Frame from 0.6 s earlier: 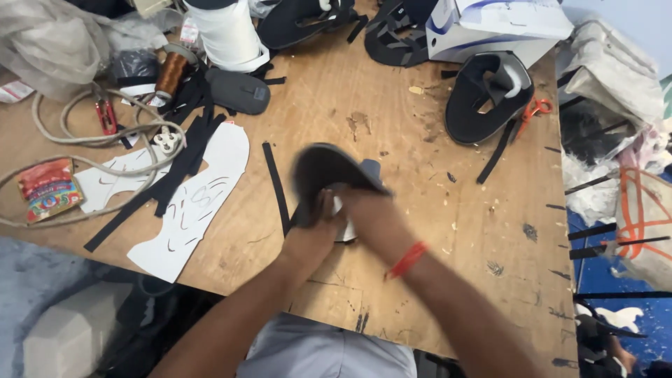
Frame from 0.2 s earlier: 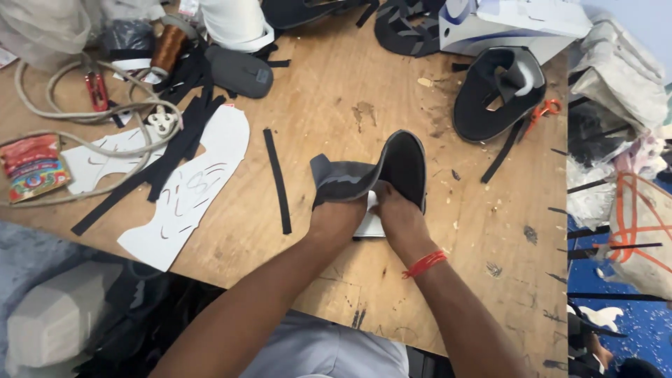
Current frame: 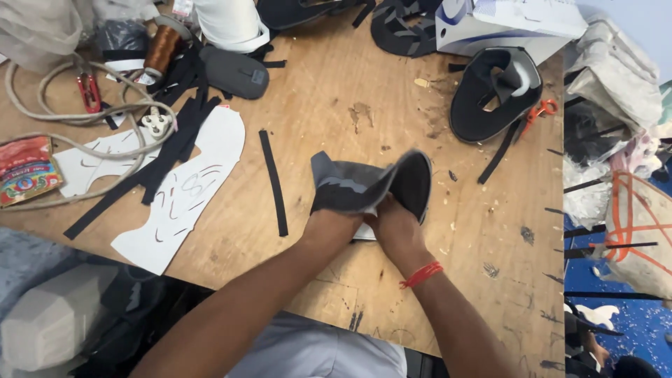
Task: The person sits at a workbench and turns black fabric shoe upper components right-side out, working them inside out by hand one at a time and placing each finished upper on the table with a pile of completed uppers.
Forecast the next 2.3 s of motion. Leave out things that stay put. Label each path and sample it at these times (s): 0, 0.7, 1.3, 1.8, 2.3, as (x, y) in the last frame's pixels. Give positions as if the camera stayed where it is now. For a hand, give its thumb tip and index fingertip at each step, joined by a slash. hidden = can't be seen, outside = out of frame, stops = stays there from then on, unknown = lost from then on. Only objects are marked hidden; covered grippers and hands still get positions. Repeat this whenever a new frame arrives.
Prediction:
black and gray fabric shoe upper: (373, 189) (373, 200) (374, 174) (370, 191) (364, 198)
left hand: (355, 216)/(360, 202) (365, 228)/(367, 203) (371, 224)/(362, 196) (371, 224)/(370, 198) (379, 218)/(385, 197)
right hand: (368, 214)/(377, 196) (380, 212)/(382, 213) (364, 183)/(369, 162) (370, 214)/(367, 205) (375, 211)/(374, 186)

